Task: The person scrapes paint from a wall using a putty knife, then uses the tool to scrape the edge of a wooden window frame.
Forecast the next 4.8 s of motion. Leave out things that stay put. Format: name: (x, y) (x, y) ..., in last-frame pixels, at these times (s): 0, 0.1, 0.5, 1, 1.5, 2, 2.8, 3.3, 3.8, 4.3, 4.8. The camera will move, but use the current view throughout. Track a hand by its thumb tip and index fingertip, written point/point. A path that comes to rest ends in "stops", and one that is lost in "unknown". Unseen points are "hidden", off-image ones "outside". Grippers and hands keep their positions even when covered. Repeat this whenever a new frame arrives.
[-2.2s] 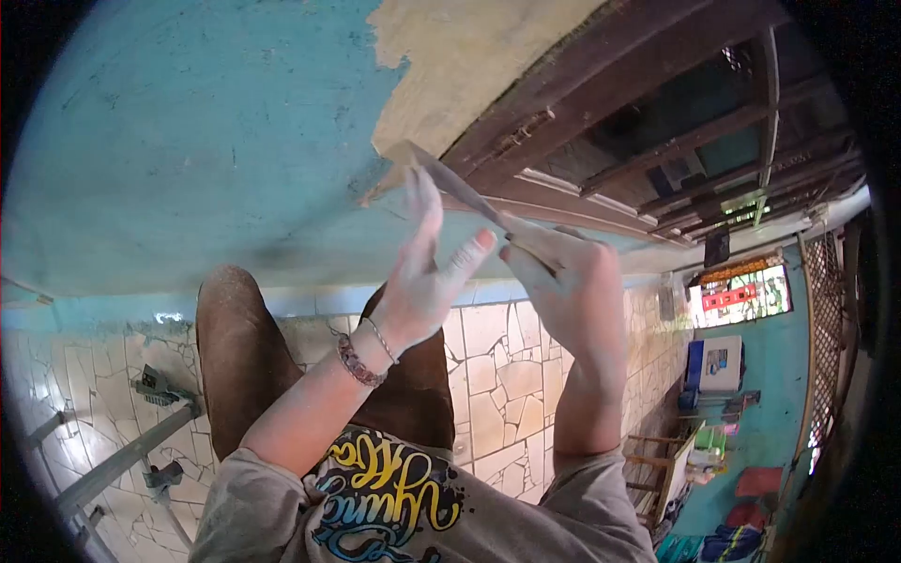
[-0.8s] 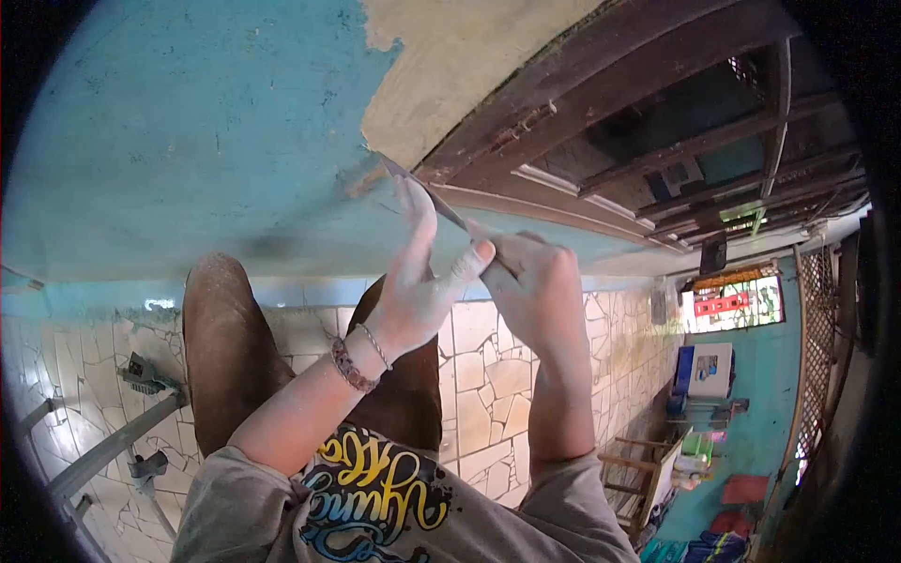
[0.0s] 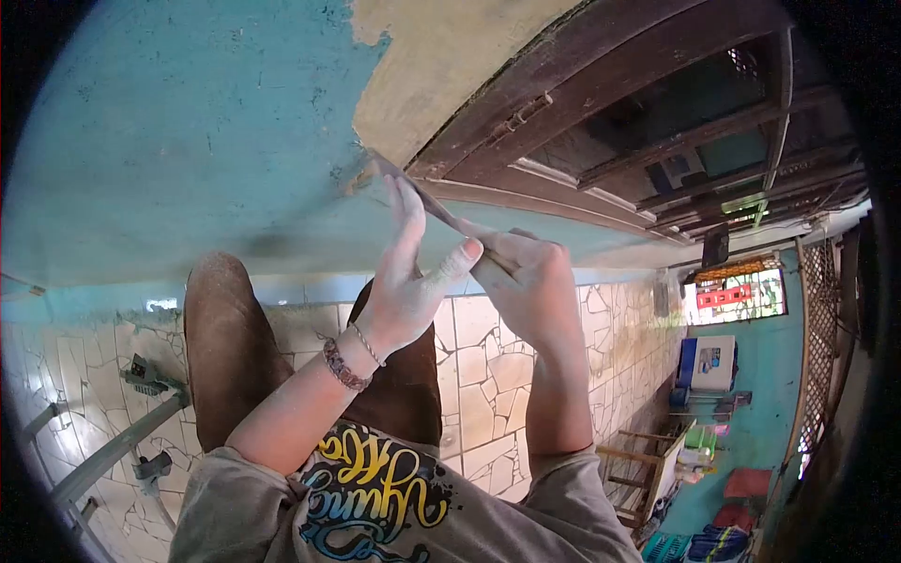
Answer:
metal putty knife with pale wooden handle: (439, 211) (451, 203) (429, 214) (424, 221) (424, 228) (415, 234) (404, 240) (400, 244) (395, 247) (387, 247) (389, 239)
left hand: (476, 248)/(402, 180) (479, 253)/(407, 176) (467, 244)/(390, 181) (463, 240)/(383, 184) (462, 250)/(390, 192) (448, 247)/(382, 188) (435, 247)/(370, 197) (436, 252)/(371, 204) unknown
right hand: (476, 261)/(470, 225) (487, 254)/(483, 217) (463, 259)/(460, 226) (461, 262)/(454, 239) (456, 269)/(460, 252) (443, 280)/(445, 259) (428, 278)/(429, 260) (419, 286)/(421, 264) (417, 281)/(416, 265) (408, 274)/(408, 260) (409, 270)/(408, 255)

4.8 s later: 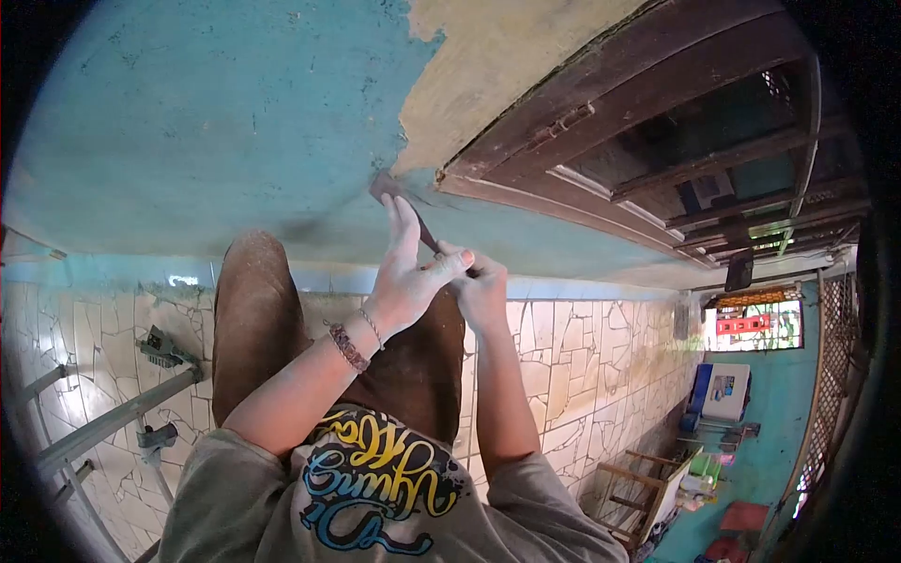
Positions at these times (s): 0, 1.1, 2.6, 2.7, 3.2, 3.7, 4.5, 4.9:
metal putty knife with pale wooden handle: (425, 234) (437, 232) (459, 222) (464, 230) (466, 220) (451, 231) (468, 208) (497, 212)
left hand: (465, 253)/(396, 197) (475, 265)/(407, 193) (499, 274)/(423, 186) (501, 278)/(428, 184) (509, 271)/(434, 181) (495, 267)/(423, 183) (501, 248)/(429, 167) (486, 241)/(415, 160)
right hand: (441, 266)/(442, 251) (455, 264)/(456, 247) (479, 263)/(482, 238) (482, 266)/(487, 239) (483, 261)/(484, 232) (466, 266)/(468, 239) (496, 259)/(499, 224) (510, 259)/(515, 229)

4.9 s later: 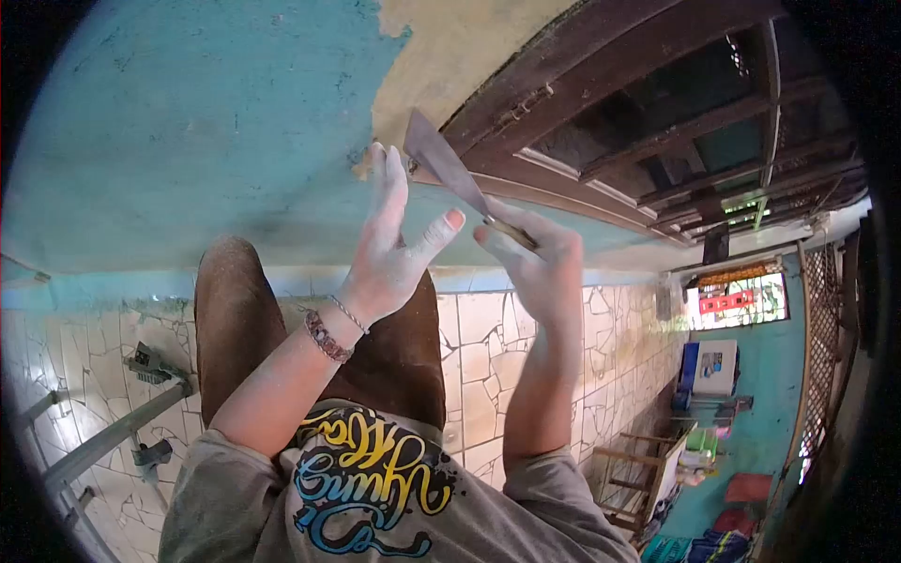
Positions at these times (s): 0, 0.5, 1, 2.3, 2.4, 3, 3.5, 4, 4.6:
metal putty knife with pale wooden handle: (467, 190) (446, 200) (436, 196) (428, 216) (418, 210) (417, 204) (422, 200) (429, 194) (432, 212)
right hand: (483, 233)/(486, 205) (456, 239)/(459, 213) (460, 240)/(464, 212) (447, 251)/(448, 228) (446, 250)/(447, 226) (433, 242)/(433, 220) (442, 235)/(442, 210) (447, 232)/(448, 204) (445, 247)/(445, 227)

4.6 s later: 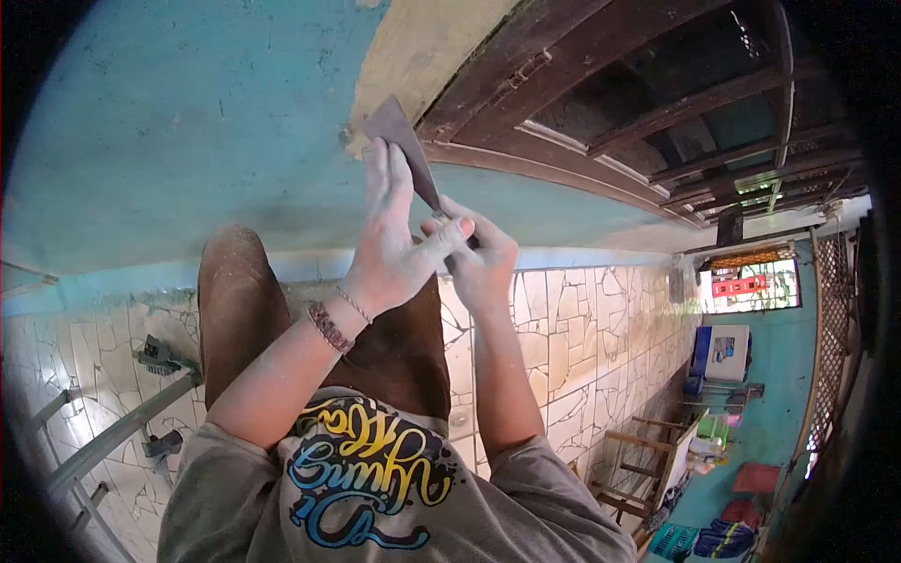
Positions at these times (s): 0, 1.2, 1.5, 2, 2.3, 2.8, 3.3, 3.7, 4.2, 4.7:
metal putty knife with pale wooden handle: (427, 189) (435, 186) (411, 190) (416, 199) (416, 198) (404, 207) (396, 211) (401, 192) (396, 194) (406, 200)
left hand: (466, 227)/(387, 145) (447, 210)/(382, 142) (443, 206)/(372, 151) (434, 213)/(371, 165) (439, 219)/(378, 168) (430, 216)/(365, 175) (428, 217)/(363, 176) (441, 212)/(368, 157) (431, 204)/(365, 151) (427, 212)/(362, 174)
right hand: (442, 226)/(442, 204) (447, 220)/(446, 197) (434, 229)/(435, 206) (425, 237)/(428, 217) (430, 238)/(431, 220) (431, 250)/(428, 231) (419, 241)/(420, 222) (422, 230)/(424, 212) stops

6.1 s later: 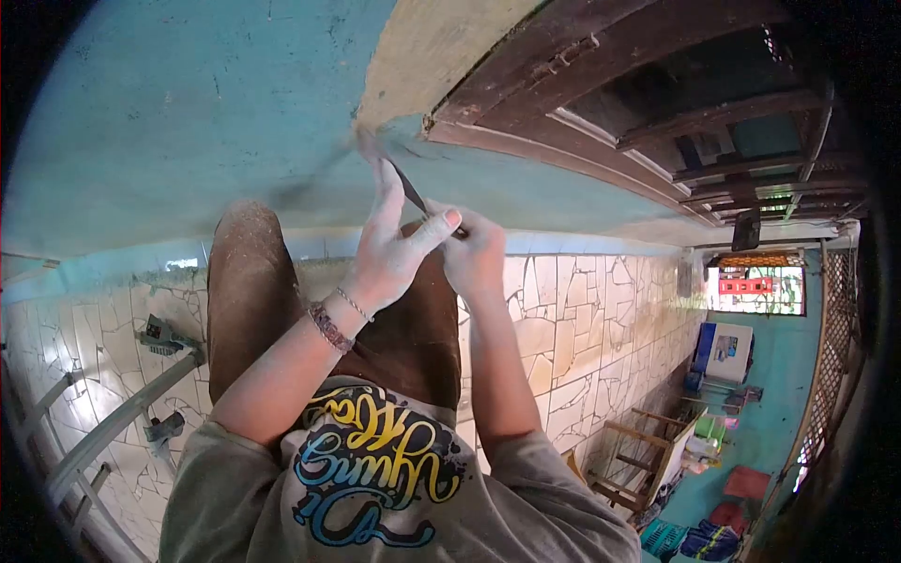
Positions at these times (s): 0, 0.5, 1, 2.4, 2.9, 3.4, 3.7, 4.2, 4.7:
metal putty knife with pale wooden handle: (411, 193) (423, 193) (406, 198) (427, 173) (434, 166) (427, 167) (426, 177) (421, 177) (393, 258)
right hand: (428, 226)/(432, 205) (431, 223)/(434, 203) (435, 236)/(433, 214) (455, 222)/(455, 197) (459, 212)/(458, 179) (455, 206)/(456, 178) (446, 225)/(447, 195) (439, 222)/(440, 191) (403, 298)/(404, 273)

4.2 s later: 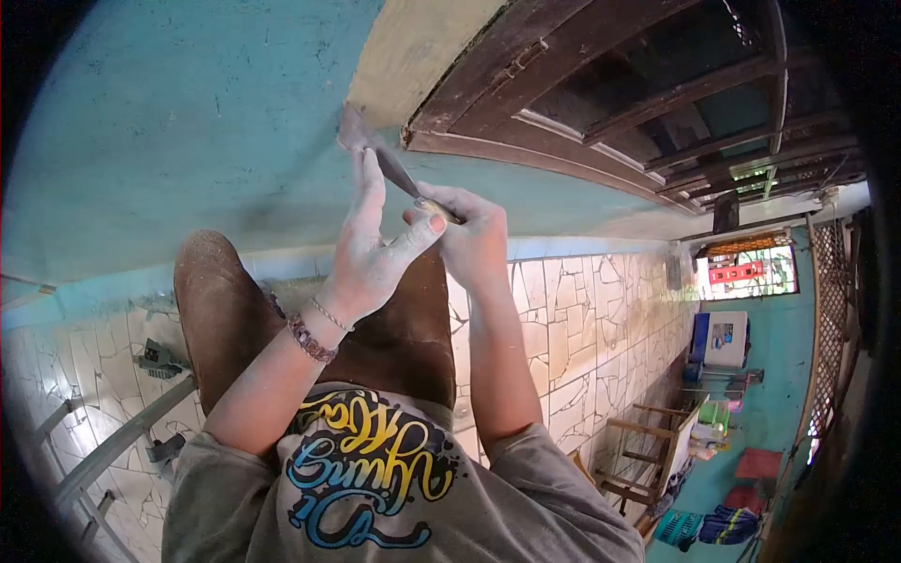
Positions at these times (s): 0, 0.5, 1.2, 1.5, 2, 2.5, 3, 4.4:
metal putty knife with pale wooden handle: (401, 179) (381, 260) (397, 265) (392, 283) (513, 144) outside outside outside
left hand: (437, 225)/(370, 158) (351, 132)/(373, 75) (307, 202)/(330, 160) (330, 87)/(347, 13) (483, 242)/(465, 142) (550, 81)/outside (531, 87)/outside (531, 120)/outside
right hand: (420, 218)/(419, 192) (393, 296)/(392, 274) (411, 308)/(415, 285) (421, 303)/(426, 288) (680, 144)/(624, 108) unknown

